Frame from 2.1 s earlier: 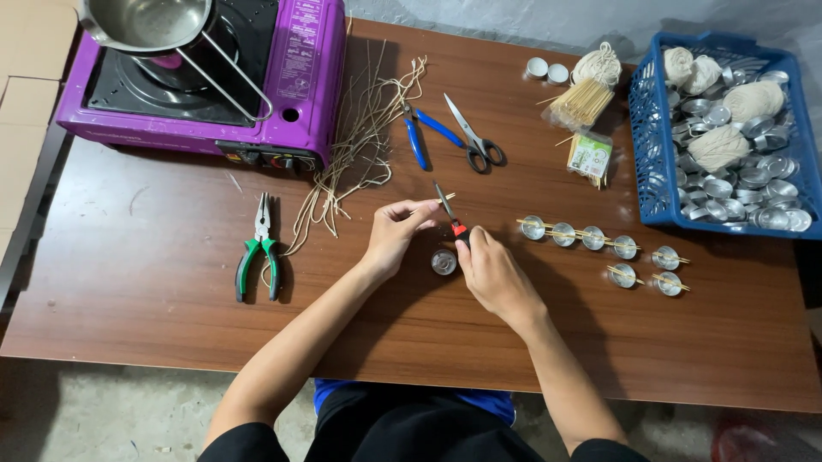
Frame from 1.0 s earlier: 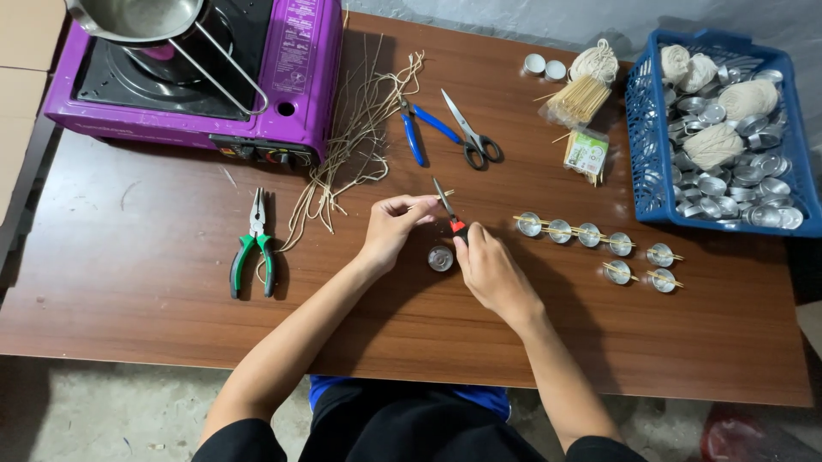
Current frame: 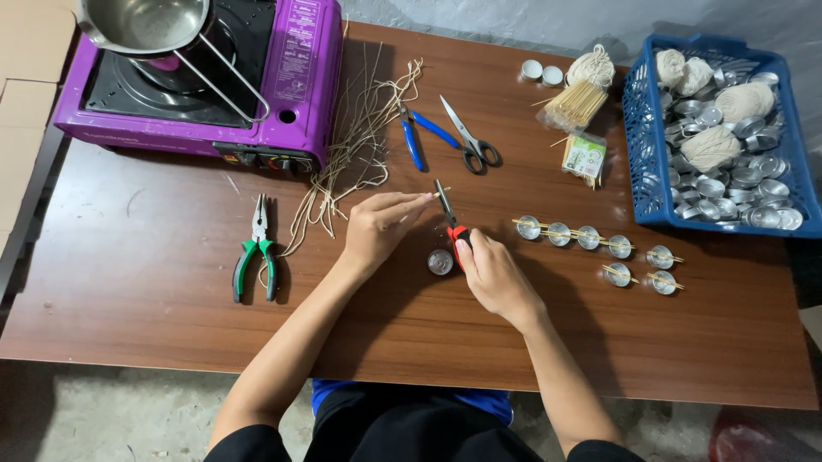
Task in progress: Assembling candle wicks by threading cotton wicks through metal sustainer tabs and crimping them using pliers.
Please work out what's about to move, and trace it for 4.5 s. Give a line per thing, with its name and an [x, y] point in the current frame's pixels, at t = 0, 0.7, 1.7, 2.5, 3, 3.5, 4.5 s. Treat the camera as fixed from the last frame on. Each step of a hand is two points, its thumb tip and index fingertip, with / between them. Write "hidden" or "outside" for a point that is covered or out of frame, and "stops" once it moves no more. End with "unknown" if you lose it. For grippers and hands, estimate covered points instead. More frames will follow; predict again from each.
left hand: [424, 204]/[433, 199] [439, 206]/[435, 197] stops

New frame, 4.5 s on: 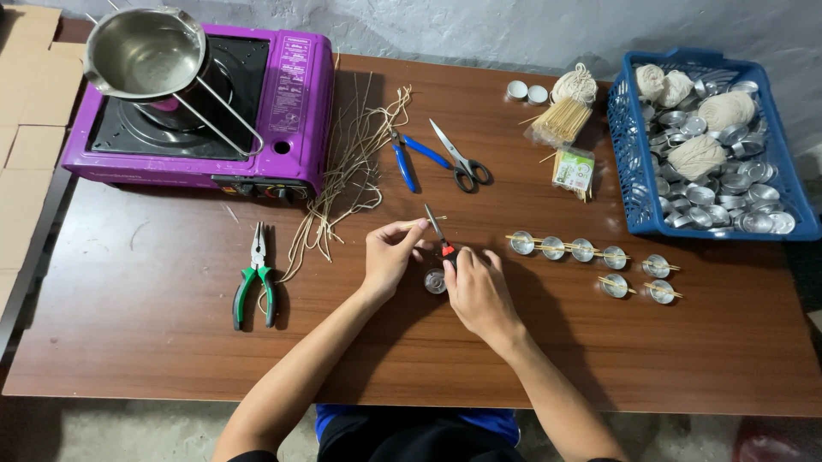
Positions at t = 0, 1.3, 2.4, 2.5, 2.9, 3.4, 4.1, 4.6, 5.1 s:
red and black pliers: [444, 244] [444, 242] [444, 242] [444, 242] [443, 242] [441, 242] [506, 146] [488, 123] [483, 124]
pair of wooden toothpicks: [426, 222] [423, 221] [424, 220] [424, 221] [424, 220] [420, 220] [397, 208] [399, 212] [400, 232]
left hand: [428, 223]/[426, 222] [425, 221]/[425, 221] [425, 220]/[425, 221] [426, 221]/[426, 222] [425, 221]/[424, 222] [420, 219]/[421, 219] [397, 208]/[400, 204] [401, 213]/[395, 209] [405, 236]/[392, 234]
right hand: [442, 265]/[456, 267] [441, 264]/[455, 268] [441, 263]/[456, 263] [442, 263]/[457, 264] [441, 263]/[456, 266] [439, 261]/[453, 264] [498, 162]/[511, 167] [487, 141]/[505, 133] [473, 145]/[492, 134]

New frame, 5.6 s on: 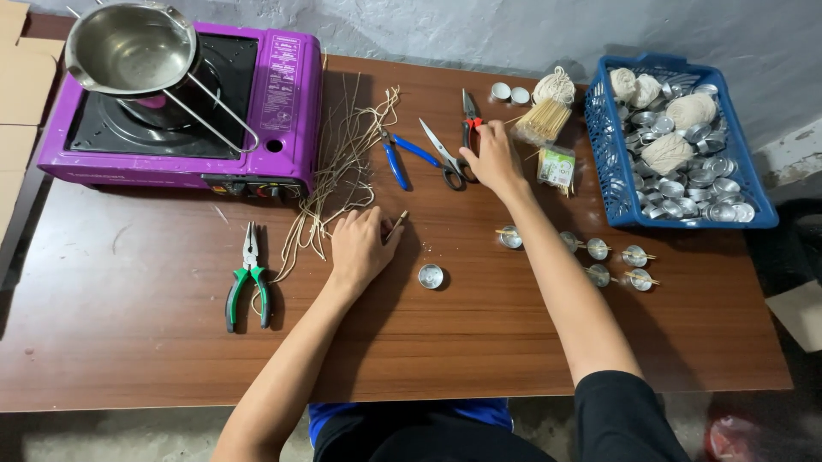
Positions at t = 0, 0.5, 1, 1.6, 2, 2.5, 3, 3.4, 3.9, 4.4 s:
black-handled scissors: [448, 158] [448, 157] [450, 160] [453, 162] [452, 161] [468, 165] [465, 184] [433, 238] [422, 252] [423, 250]
long cotton wick string: hidden hidden [317, 241] [320, 238] [324, 229] [340, 209] [357, 204] [367, 213] stops
left hand: [398, 233]/[382, 231] [404, 235]/[383, 228] [306, 253]/[309, 250] [318, 240]/[317, 234] [329, 233]/[328, 226] [378, 209]/[380, 194] [391, 201]/[390, 186] [407, 222]/[401, 209] [404, 226]/[382, 215] [404, 226]/[391, 209]
right hand: [463, 152]/[478, 132] [453, 174]/[451, 163] [455, 188]/[461, 171] [460, 181]/[464, 166] [461, 180]/[466, 161] [463, 205]/[462, 180] [458, 212]/[463, 190] [435, 269]/[431, 255] [417, 281]/[422, 267] [418, 277]/[425, 272]

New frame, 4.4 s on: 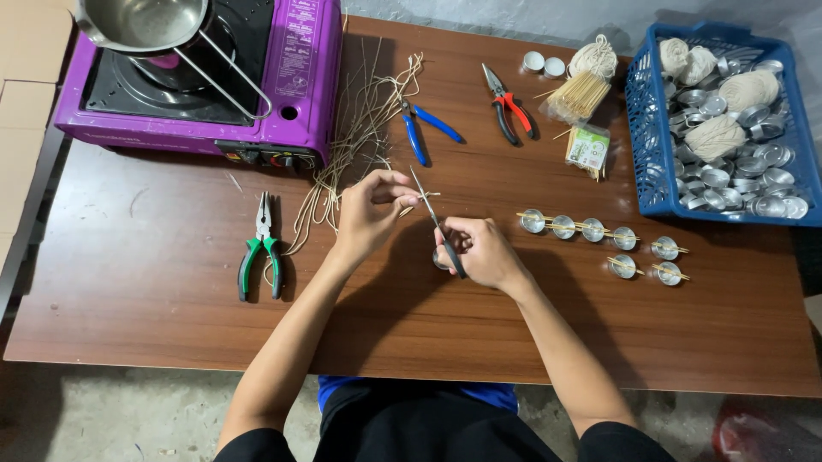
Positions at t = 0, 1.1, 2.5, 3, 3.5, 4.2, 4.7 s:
black-handled scissors: [438, 227] [451, 210] [497, 107] stops
pair of wooden toothpicks: [413, 204] [413, 204] [413, 204] [413, 204] [413, 204] [413, 205] [437, 197]
long cotton wick string: [384, 190] [375, 180] [369, 170] [373, 168] stops
left hand: [420, 200]/[407, 183] [408, 198]/[398, 181] [381, 183]/[384, 178] [381, 185]/[372, 176] [375, 175]/[364, 170] [383, 185]/[382, 184] [380, 183]/[374, 173]
right hand: [431, 255]/[439, 249] [445, 229]/[456, 224] [504, 125]/[503, 118] [499, 124]/[506, 108] [438, 169]/[437, 161] [422, 208]/[421, 198] [444, 207]/[440, 197]

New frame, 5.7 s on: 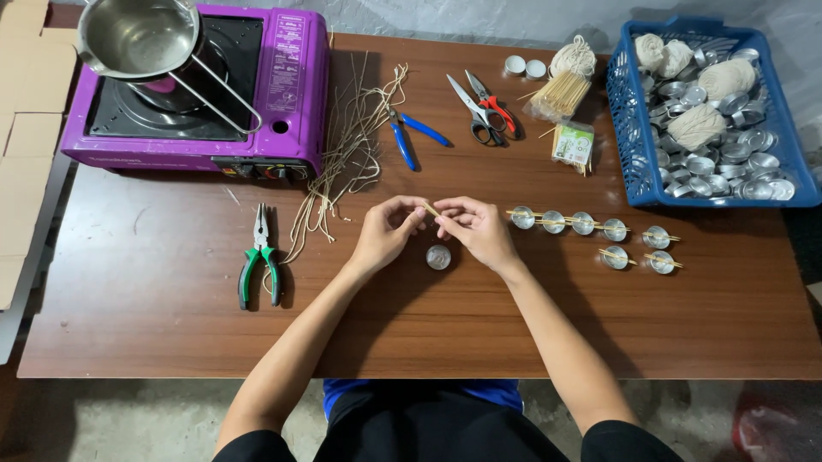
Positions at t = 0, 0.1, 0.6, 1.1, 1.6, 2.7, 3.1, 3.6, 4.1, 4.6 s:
short cut piece of wick: hidden hidden [424, 205] [423, 205] [424, 210] [431, 219] [431, 218] [426, 206] [435, 222] [437, 219]
right hand: [441, 220]/[437, 205] [442, 220]/[437, 209] [440, 218]/[439, 211] [443, 216]/[440, 213] [442, 218]/[435, 214] [440, 225]/[434, 223] [440, 218]/[446, 205] [431, 221]/[430, 206] [438, 217]/[436, 209] [439, 222]/[441, 214]

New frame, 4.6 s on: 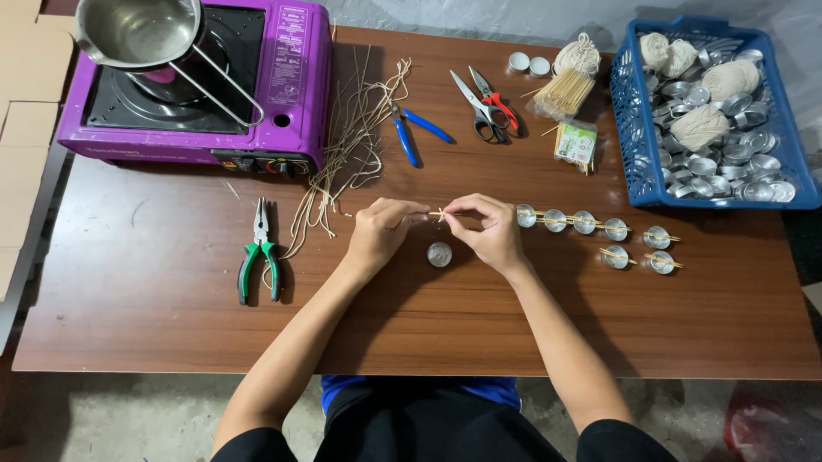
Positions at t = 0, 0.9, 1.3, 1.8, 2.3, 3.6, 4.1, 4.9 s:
pair of wooden toothpicks: [438, 213] [448, 215] [449, 218] [440, 215] [438, 215] [438, 214] [442, 229] [441, 253]
short cut piece of wick: [441, 216] [439, 219] [440, 221] [440, 219] [438, 218] [438, 217] [442, 232] [441, 255]
left hand: [417, 211]/[425, 210] [431, 220]/[429, 221] [434, 221]/[431, 226] [430, 221]/[421, 221] [434, 217]/[431, 221] [432, 209]/[430, 217] [429, 232]/[426, 231] [426, 263]/[421, 255]
right hand: [443, 219]/[445, 211] [444, 222]/[447, 208] [445, 224]/[447, 208] [443, 217]/[439, 213] [450, 215]/[446, 214] [444, 212]/[441, 210] [456, 227]/[452, 226] [456, 256]/[453, 255]

